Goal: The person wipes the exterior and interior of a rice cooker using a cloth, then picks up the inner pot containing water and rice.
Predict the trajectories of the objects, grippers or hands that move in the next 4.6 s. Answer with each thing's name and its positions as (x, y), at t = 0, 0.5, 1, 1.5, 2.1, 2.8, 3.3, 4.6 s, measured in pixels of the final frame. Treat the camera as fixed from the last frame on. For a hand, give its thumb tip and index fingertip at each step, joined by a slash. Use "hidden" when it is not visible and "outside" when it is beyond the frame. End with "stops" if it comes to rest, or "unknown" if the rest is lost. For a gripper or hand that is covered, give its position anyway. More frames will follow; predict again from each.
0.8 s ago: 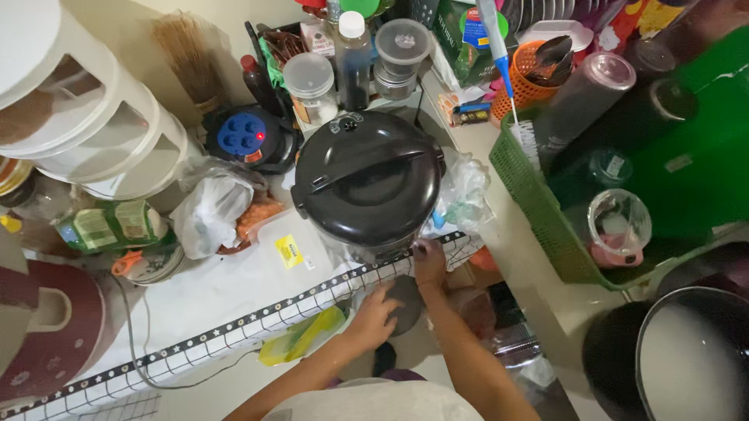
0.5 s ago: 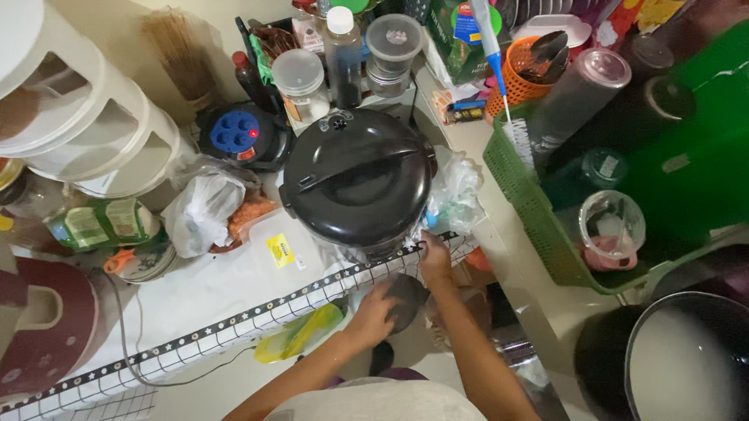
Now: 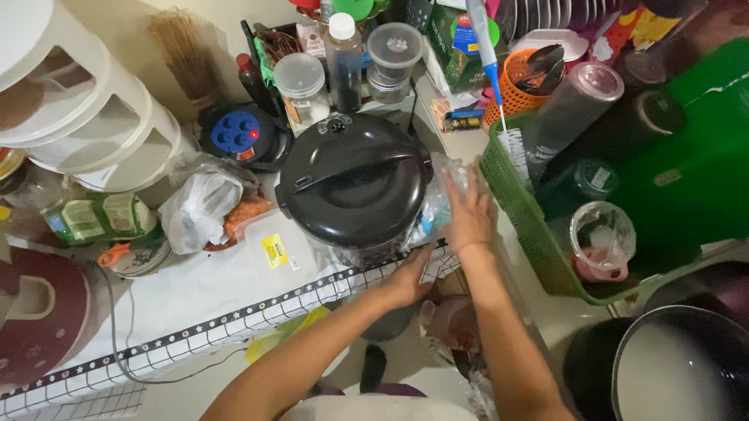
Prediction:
crumpled clear and green plastic bag: (451, 193) (445, 191) (449, 255) (428, 271) (443, 276) (447, 338) (462, 331) (461, 332)
small blue and white plastic scoop: (425, 222) (425, 222) (425, 222) (425, 222) (425, 222) (444, 220) (449, 221) (443, 208)
left hand: (431, 284)/(430, 243) (440, 253)/(435, 224) (412, 234)/(445, 246) (422, 255)/(440, 264) (424, 233)/(430, 221) (424, 243)/(422, 221) (427, 247)/(427, 227) (435, 254)/(440, 230)
right hand: (447, 221)/(447, 175) (458, 213)/(458, 193) (467, 298)/(469, 281) (424, 319)/(439, 304) (456, 307)/(460, 290) (471, 352)/(473, 340) (491, 329)/(504, 324) (485, 332)/(499, 330)

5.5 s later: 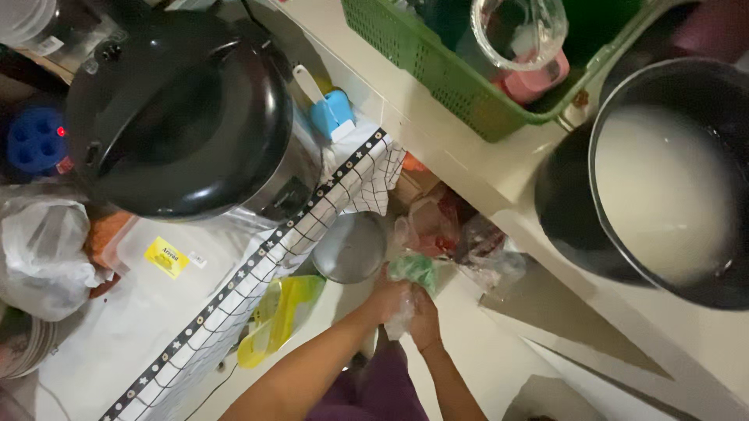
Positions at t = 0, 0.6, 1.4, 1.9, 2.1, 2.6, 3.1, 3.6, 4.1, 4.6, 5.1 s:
crumpled clear and green plastic bag: (410, 287) (436, 278) hidden hidden hidden hidden hidden hidden hidden hidden hidden
black inner pot with rice and water: (661, 187) (661, 187) (661, 187) (661, 187) (661, 187) (661, 187) (661, 187) (682, 172) (670, 231) outside outside
translucent plastic bag with red contents: (428, 227) (426, 221) (432, 246) (426, 235) (444, 256) (433, 254) (472, 275) (472, 275) hidden hidden hidden
left hand: (417, 282)/(405, 262) (409, 245)/(403, 230) (429, 220)/(424, 200) (391, 255)/(382, 237) (410, 238)/(400, 223) (439, 246)/(438, 237) (544, 205)/(528, 184) (593, 160)/(574, 143) (541, 247)/(518, 243) outside outside
right hand: (409, 298)/(411, 281) (445, 281)/(456, 264) (431, 217)/(432, 210) (458, 234)/(461, 230) (474, 216)/(480, 215) (475, 229)/(485, 230) (730, 301)/(704, 297) outside outside (381, 339)/(403, 339) outside

